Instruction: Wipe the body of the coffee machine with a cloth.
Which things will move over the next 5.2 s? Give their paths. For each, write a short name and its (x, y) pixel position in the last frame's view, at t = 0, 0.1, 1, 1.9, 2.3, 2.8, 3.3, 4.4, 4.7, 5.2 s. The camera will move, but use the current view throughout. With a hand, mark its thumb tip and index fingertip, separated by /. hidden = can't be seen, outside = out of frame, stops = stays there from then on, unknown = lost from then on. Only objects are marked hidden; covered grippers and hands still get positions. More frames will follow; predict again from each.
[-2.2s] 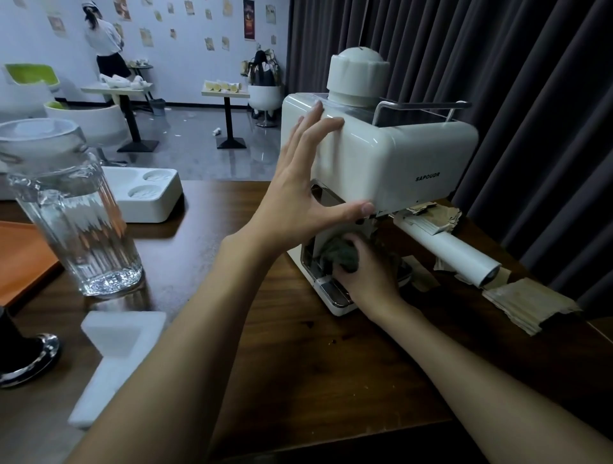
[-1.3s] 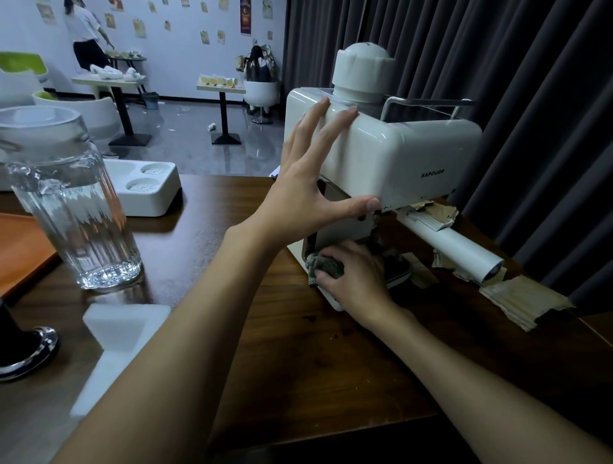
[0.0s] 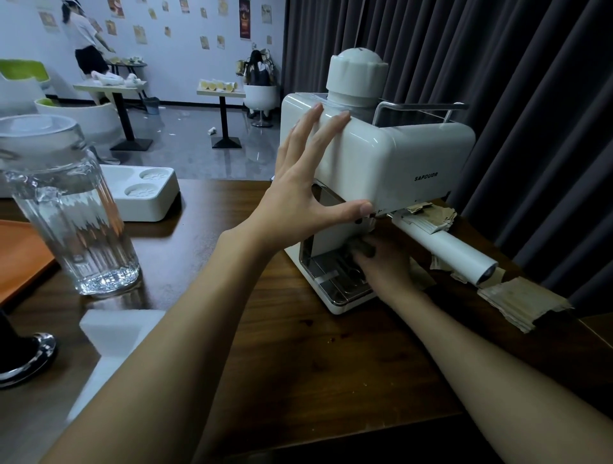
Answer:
green cleaning cloth: (360, 246) (360, 245) (346, 280) (352, 276) (360, 258) (377, 245) (334, 259) (327, 250) (324, 233) (327, 222)
white coffee machine: (372, 182) (372, 182) (372, 182) (372, 182) (370, 185) (372, 184) (359, 181) (351, 185) stops
left hand: (372, 204)/(343, 115) (372, 203)/(343, 115) (371, 204)/(343, 117) (371, 204)/(341, 116) (381, 214)/(346, 116) (375, 208)/(345, 113) (338, 196)/(306, 106) (313, 227)/(291, 134) (303, 232)/(291, 137) (319, 210)/(298, 132)
right hand: (349, 249)/(348, 244) (351, 247)/(351, 245) (336, 282)/(338, 267) (343, 278)/(342, 268) (356, 260)/(355, 252) (367, 250)/(370, 237) (330, 265)/(331, 254) (323, 254)/(330, 241) (316, 233)/(341, 223) (311, 214)/(325, 212)

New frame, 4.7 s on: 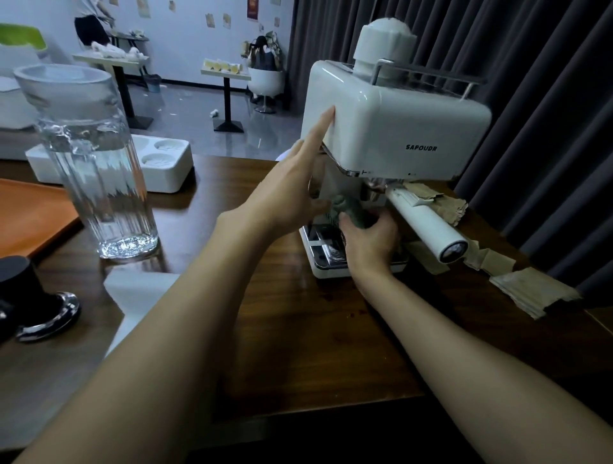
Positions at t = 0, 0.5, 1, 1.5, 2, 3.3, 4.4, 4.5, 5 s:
green cleaning cloth: (347, 211) (350, 199) (349, 195) (332, 211) (361, 230) (454, 144) (508, 119) (521, 128) (558, 188)
left hand: (329, 206)/(327, 108) (352, 182)/(337, 101) (352, 173)/(335, 102) (354, 172)/(333, 90) (357, 173)/(345, 85) (401, 152)/(381, 65) (412, 116)/(418, 40) (453, 103)/(466, 57) (524, 190)/(538, 161)
right hand: (340, 210)/(363, 202) (336, 191)/(348, 191) (335, 184)/(347, 187) (324, 207)/(336, 204) (357, 231)/(368, 221) (432, 149)/(442, 127) (481, 120)/(494, 96) (489, 129)/(507, 109) (527, 196)/(522, 173)

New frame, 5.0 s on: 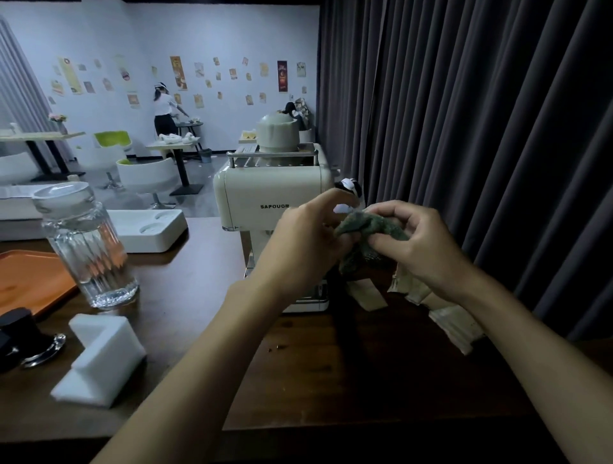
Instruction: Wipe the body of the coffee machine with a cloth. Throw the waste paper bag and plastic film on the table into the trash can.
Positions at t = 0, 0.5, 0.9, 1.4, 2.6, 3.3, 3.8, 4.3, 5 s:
green cleaning cloth: (364, 232) (352, 290) (335, 308) (315, 330) stops
left hand: (352, 234)/(356, 210) (344, 282)/(339, 269) (325, 309)/(317, 293) (383, 298)/(379, 282) (558, 424)/(562, 424) outside outside outside outside
right hand: (367, 237)/(360, 219) (364, 297)/(363, 275) (338, 312)/(338, 301) (424, 296)/(424, 292) outside/(576, 457) outside outside outside outside

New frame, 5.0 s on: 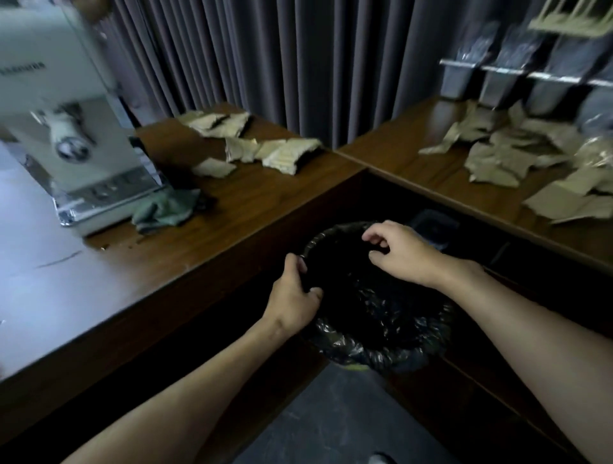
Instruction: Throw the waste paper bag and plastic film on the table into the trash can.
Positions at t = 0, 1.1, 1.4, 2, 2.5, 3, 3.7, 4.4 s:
trash can with black liner: (374, 297) (360, 253) (364, 247) (348, 256) (353, 272) (349, 272) (347, 265) (345, 271)
ribbed brown cardboard scrap: (290, 153) (290, 153) (290, 153) (292, 152) (321, 143) (381, 250) stops
folded brown cardboard scrap: (265, 149) (265, 149) (265, 149) (265, 149) (265, 149) (265, 149) (273, 152) (293, 172)
left hand: (316, 289)/(307, 271) (290, 190)/(290, 185) (294, 198)/(300, 190) (291, 208)/(293, 192) (290, 207)/(293, 194) (291, 210)/(289, 196) (283, 214)/(284, 200) (286, 211)/(289, 199)
right hand: (367, 253)/(361, 242) (353, 148)/(344, 146) (310, 145)/(312, 135) (294, 156)/(311, 139) (338, 141)/(330, 133) (343, 175)/(323, 171) (283, 166)/(269, 154) (295, 167)/(288, 147)

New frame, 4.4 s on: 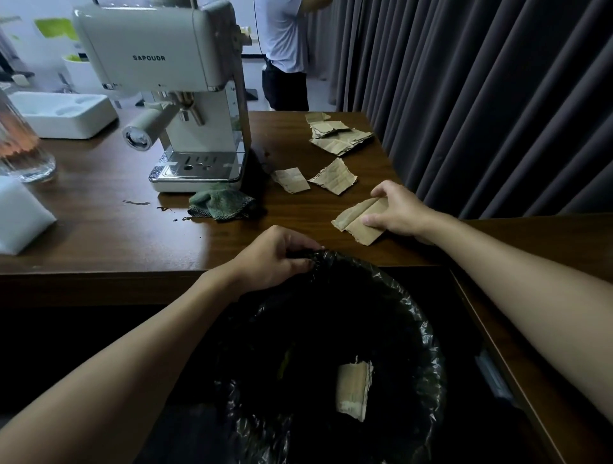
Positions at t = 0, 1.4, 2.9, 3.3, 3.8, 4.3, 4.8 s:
trash can with black liner: (328, 365) (296, 353) (294, 355) (294, 354) (296, 355) (289, 358) (282, 336)
folded brown cardboard scrap: (361, 219) (329, 398) stops
creased brown cardboard scrap: (334, 176) (334, 176) (330, 175) (319, 195) (315, 205) (276, 362) hidden
left hand: (309, 263)/(323, 251) (271, 261)/(282, 253) stops
right hand: (360, 217)/(370, 192) (291, 203)/(290, 201) (324, 200)/(325, 170) (319, 196)/(319, 185) (324, 202)/(323, 177) (302, 229)/(295, 220) (332, 167)/(338, 150)

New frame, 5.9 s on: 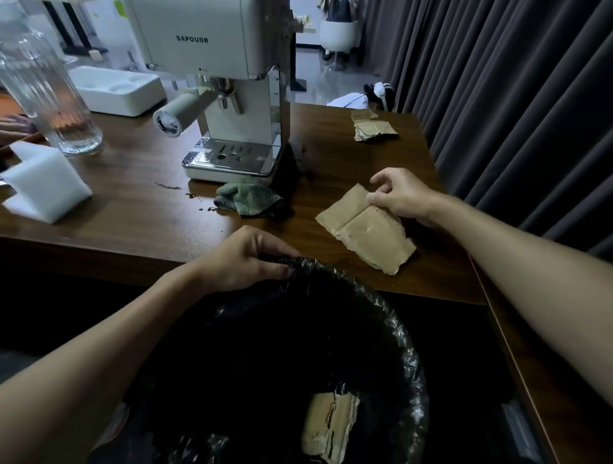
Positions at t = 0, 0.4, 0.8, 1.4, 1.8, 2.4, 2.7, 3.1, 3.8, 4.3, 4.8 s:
trash can with black liner: (283, 371) (281, 376) (282, 363) (278, 336) (276, 342) (282, 371) (287, 380) (290, 388) (346, 392) outside (405, 459)
large brown cardboard scrap: (367, 228) (358, 243) (319, 401) stops
layered brown cardboard scrap: (374, 128) (374, 128) (374, 128) (374, 128) (360, 142) (360, 178) (360, 203) (360, 227) outside stops
left hand: (289, 273)/(303, 263) (290, 276)/(305, 268) (289, 272)/(302, 264) (293, 268)/(310, 253) (290, 269)/(307, 258) (289, 271)/(303, 261) (288, 274)/(302, 263) (291, 274)/(303, 262) (366, 255)/(376, 249) (485, 359)/(506, 354) (487, 361)/(519, 374)
right hand: (364, 199)/(370, 180) (352, 201)/(337, 200) (359, 181)/(355, 171) (355, 148)/(360, 133) (356, 142)/(358, 143) (349, 190)/(365, 156) (356, 220)/(390, 186) (392, 214)/(388, 200) (452, 307)/(444, 293) outside outside

